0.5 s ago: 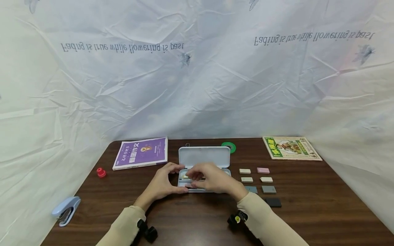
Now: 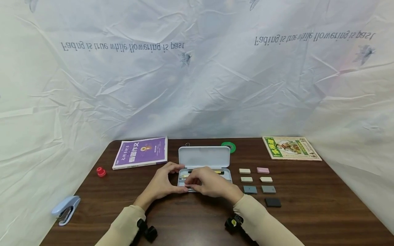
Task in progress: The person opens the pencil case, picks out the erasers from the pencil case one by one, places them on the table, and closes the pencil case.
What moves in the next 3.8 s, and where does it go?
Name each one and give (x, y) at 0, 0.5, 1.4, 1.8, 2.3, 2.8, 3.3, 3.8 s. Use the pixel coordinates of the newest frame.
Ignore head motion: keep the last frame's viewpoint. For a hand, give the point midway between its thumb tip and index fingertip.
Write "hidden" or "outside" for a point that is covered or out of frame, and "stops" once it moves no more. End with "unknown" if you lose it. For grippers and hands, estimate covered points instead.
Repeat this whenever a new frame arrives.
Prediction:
dusty pink eraser: (190, 186) (204, 164) (253, 174) (253, 195) (254, 204) stops
right hand: (188, 188) (203, 166) (253, 177) (254, 198) (254, 209) (246, 192) (230, 173) (229, 169)

